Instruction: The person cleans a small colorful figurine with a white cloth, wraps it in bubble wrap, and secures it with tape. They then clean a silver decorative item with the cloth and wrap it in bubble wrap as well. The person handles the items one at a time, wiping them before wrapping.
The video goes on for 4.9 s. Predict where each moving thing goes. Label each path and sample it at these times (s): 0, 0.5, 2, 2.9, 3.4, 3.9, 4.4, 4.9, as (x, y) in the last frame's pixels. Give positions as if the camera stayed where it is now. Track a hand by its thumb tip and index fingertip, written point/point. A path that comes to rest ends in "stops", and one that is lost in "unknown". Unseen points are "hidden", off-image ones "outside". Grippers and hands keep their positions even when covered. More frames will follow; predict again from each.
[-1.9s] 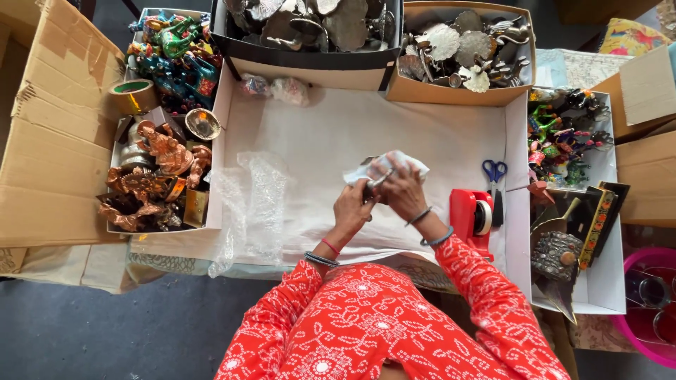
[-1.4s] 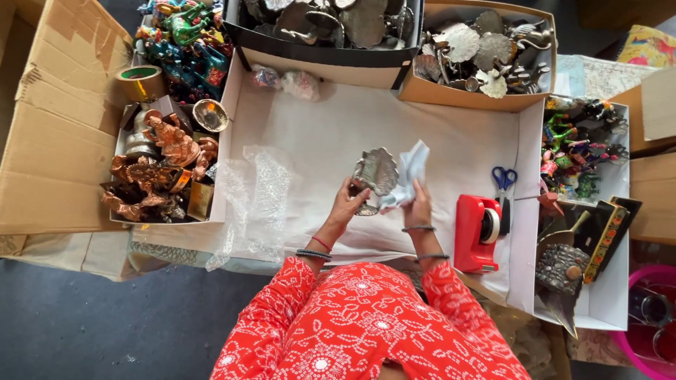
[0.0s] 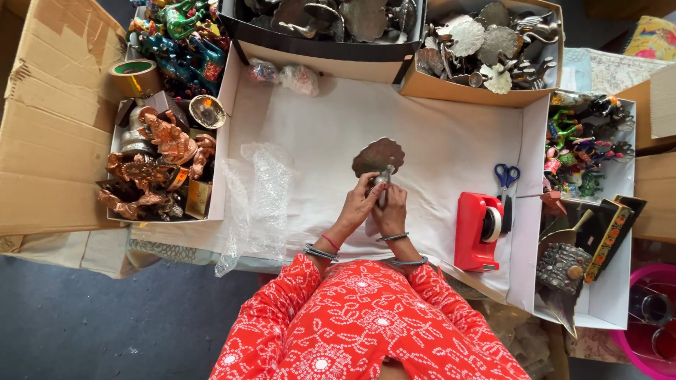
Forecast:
silver peacock ornament: (379, 167) (379, 180) (386, 166) (393, 164) (380, 154) (379, 154) (381, 151) (389, 153)
white cloth: (375, 220) (387, 215) (378, 198) (380, 192) (382, 202) (391, 163) (394, 174) (407, 177)
clear bubble wrap sheet: (256, 204) (256, 204) (222, 190) (300, 195) (327, 203) (345, 213) stops
left hand: (381, 185)/(377, 174) (353, 168)/(344, 154) (232, 190)/(183, 198) (308, 180)/(306, 167) (368, 151)/(363, 166) (370, 158)/(365, 168) (370, 150)/(368, 164) (373, 150)/(367, 164)
right hand: (372, 197)/(381, 183) (379, 195)/(377, 189) (375, 184)/(384, 173) (378, 178)/(387, 170) (382, 184)/(387, 173) (386, 166)/(395, 160) (383, 179)/(396, 162) (421, 182)/(420, 163)

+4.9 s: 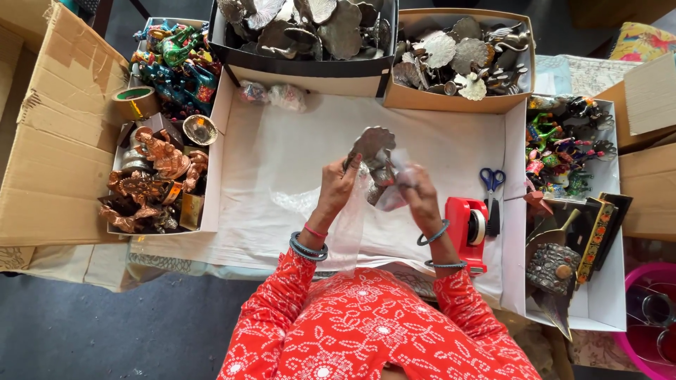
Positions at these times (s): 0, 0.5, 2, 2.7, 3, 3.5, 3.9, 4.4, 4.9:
silver peacock ornament: (375, 158) (374, 176) (410, 165) (381, 158) (400, 146) (390, 158) (386, 165) (397, 181) (384, 168)
white cloth: (395, 182) (419, 184) (420, 188) (414, 179) (371, 138) (365, 169) (438, 130) (423, 166) (417, 193)
clear bubble wrap sheet: (333, 216) (329, 216) (341, 217) (362, 225) (364, 234) (359, 241) (362, 228) (361, 235) (357, 230)
left hand: (360, 156)/(356, 171) (356, 164)/(360, 171) (330, 178)/(338, 194) (365, 185)/(376, 188) (371, 188)/(377, 197) (373, 197)/(368, 205) (363, 192)/(370, 199) (369, 201)/(380, 206) (359, 193)/(369, 199)
right hand: (409, 186)/(407, 168) (423, 192)/(418, 181) (417, 170)/(416, 164) (407, 191)/(412, 180) (371, 163)/(377, 139) (365, 185)/(364, 179) (455, 129)/(453, 133) (411, 153)/(394, 152) (426, 181)/(429, 186)

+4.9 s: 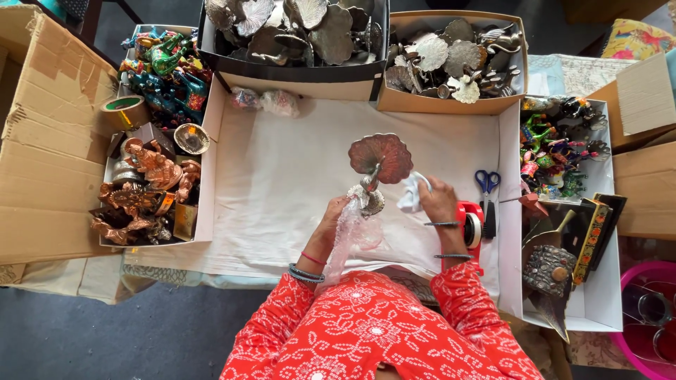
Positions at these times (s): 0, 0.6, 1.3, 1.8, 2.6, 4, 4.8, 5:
silver peacock ornament: (377, 169) (379, 168) (405, 187) (380, 180) (357, 149) stops
white cloth: (412, 192) (396, 207) (396, 207) (396, 207) (396, 207) (412, 222) (424, 215) (424, 215)
clear bubble wrap sheet: (352, 232) (352, 236) (313, 229) (298, 216) (271, 203) (310, 236) (326, 218) (324, 213)
left hand: (353, 195)/(363, 200) (355, 195)/(366, 199) (375, 205)/(372, 204) (357, 180)/(352, 180) (302, 201)/(304, 200) (307, 199)/(311, 193) (267, 199)/(261, 190) (265, 201)/(250, 192)
right hand: (420, 180)/(423, 185) (400, 161)/(397, 155) (426, 177)/(418, 168) (402, 176)/(398, 166) (367, 148)/(369, 148) (398, 224)/(402, 207) (367, 200)/(365, 200) (368, 198)/(366, 199)

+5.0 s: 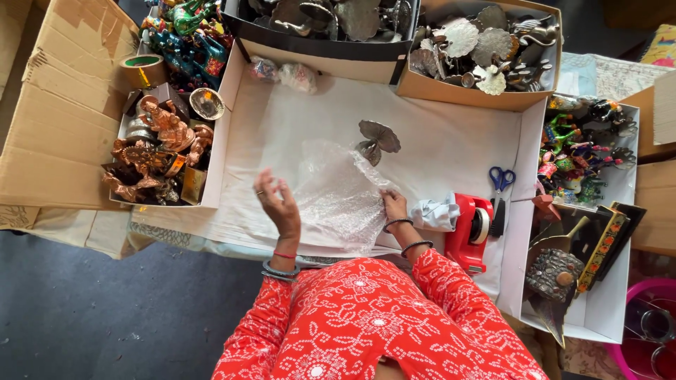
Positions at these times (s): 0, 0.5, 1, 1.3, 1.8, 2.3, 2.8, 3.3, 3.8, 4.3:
silver peacock ornament: (376, 141) (376, 141) (385, 137) (418, 120) (368, 160) (361, 169) stops
clear bubble wrap sheet: (340, 198) (328, 195) (329, 166) (329, 166) (329, 166) (329, 166) (344, 154) (365, 147) (374, 135) (363, 133)
left hand: (279, 180)/(265, 170) (366, 215)/(363, 184) (376, 211)/(376, 178) (393, 200)/(394, 168) (398, 214)/(399, 198) (381, 243)/(381, 228) (331, 148)/(329, 143) (359, 139)/(360, 104) (356, 145)/(377, 122) (348, 138)/(349, 140)
right hand: (381, 188)/(379, 189) (389, 191)/(393, 176) (375, 145)/(379, 147) (414, 134)/(415, 135) (370, 168)/(371, 168) (348, 182)/(356, 184) (394, 171)/(396, 148) (411, 155)/(411, 155) (416, 159)/(410, 148) (399, 169)/(397, 163)

